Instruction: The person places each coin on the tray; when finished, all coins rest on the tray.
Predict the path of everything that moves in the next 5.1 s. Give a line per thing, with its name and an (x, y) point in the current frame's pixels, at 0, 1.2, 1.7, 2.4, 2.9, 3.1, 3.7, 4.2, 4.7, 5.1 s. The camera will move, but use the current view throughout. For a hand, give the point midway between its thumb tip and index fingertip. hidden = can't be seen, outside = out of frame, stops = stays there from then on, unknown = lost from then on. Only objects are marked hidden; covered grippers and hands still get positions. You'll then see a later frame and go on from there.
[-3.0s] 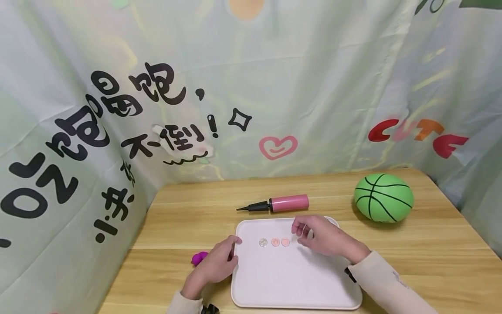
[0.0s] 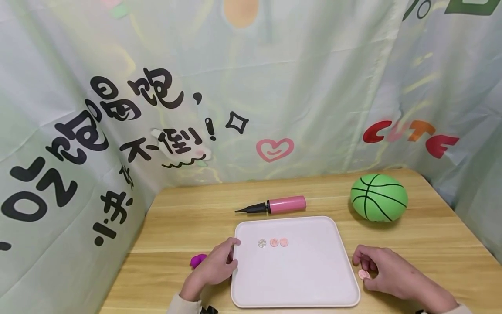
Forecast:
pink coin: (364, 274) (364, 273) (363, 273) (359, 270) (360, 267) (360, 268) (360, 268) (359, 266) stops
right hand: (366, 275) (364, 273) (363, 274) (360, 271) (360, 268) (360, 267) (359, 267) (361, 269) (358, 265) (358, 263)

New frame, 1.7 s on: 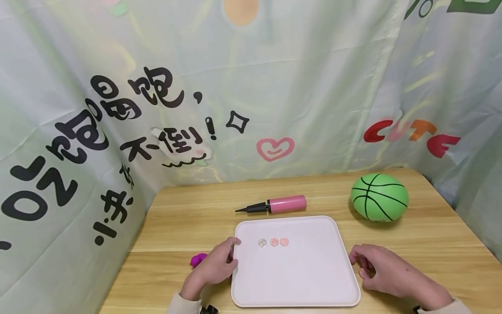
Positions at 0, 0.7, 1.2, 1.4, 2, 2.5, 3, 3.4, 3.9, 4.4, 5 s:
pink coin: (363, 273) (359, 270) (361, 267) (361, 267) (360, 268) (360, 266) stops
right hand: (364, 274) (360, 271) (360, 268) (360, 267) (360, 267) (362, 269) (358, 265) stops

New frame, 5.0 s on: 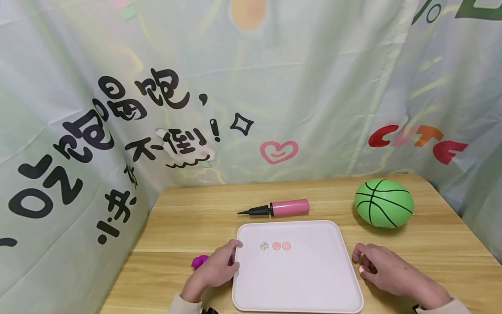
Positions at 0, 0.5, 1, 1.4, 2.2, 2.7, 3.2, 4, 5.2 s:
pink coin: (362, 270) hidden hidden hidden hidden hidden hidden hidden (263, 258)
right hand: (363, 269) (364, 269) (347, 258) (328, 253) (299, 257) (287, 259) (275, 258) (266, 254) (285, 241)

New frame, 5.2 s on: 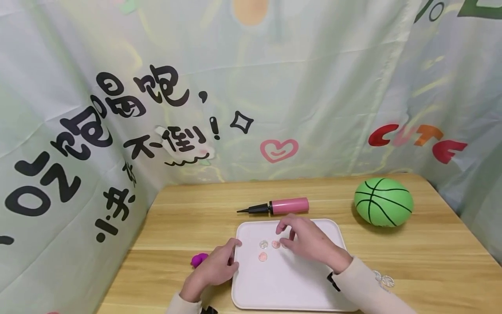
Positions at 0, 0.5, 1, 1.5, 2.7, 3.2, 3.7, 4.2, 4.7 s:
right hand: (285, 240) (322, 247) (361, 257) (379, 273) (375, 278) (376, 278) (372, 274) stops

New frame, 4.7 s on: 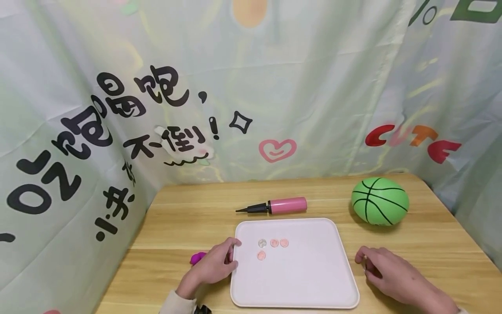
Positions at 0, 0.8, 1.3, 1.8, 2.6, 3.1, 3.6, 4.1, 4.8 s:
silver coin: hidden hidden (363, 266) hidden hidden hidden hidden hidden (275, 252)
right hand: (367, 270) (366, 268) (366, 269) (366, 271) (356, 259) (331, 250) (312, 249) (295, 249) (279, 249)

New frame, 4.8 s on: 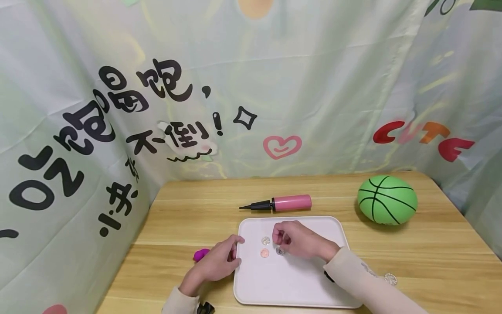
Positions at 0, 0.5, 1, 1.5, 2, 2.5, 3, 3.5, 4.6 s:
right hand: (283, 247) (284, 244) (300, 242) (320, 243) (334, 245) (345, 245) (358, 251) (369, 257) (391, 279)

